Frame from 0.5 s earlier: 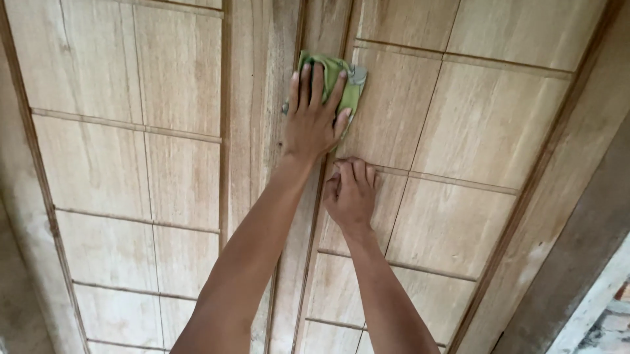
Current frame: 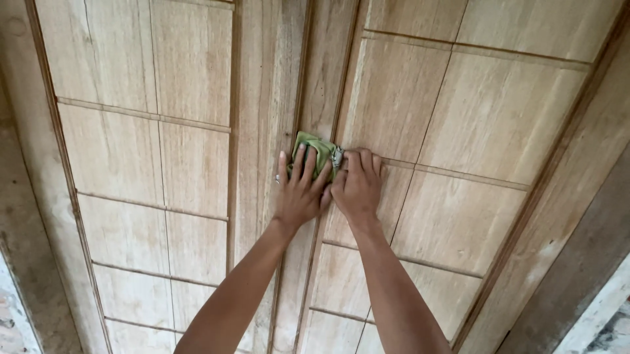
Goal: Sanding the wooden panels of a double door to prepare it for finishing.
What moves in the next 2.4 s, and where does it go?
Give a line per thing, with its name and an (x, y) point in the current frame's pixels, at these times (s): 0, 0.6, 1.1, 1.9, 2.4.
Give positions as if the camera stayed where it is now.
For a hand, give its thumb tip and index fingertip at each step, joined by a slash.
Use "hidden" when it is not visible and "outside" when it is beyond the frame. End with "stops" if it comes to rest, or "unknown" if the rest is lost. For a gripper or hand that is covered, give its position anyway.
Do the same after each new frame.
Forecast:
folded green sandpaper: (315, 161) (327, 128) (337, 74) (312, 154) (314, 133)
left hand: (332, 187)/(329, 157) (338, 151)/(339, 125) (350, 96)/(349, 66) (326, 179)/(328, 150) (283, 154)/(286, 123)
right hand: (346, 170)/(345, 157) (351, 169)/(354, 155) (351, 177)/(350, 164) (343, 162)/(344, 154) (303, 154)/(311, 124)

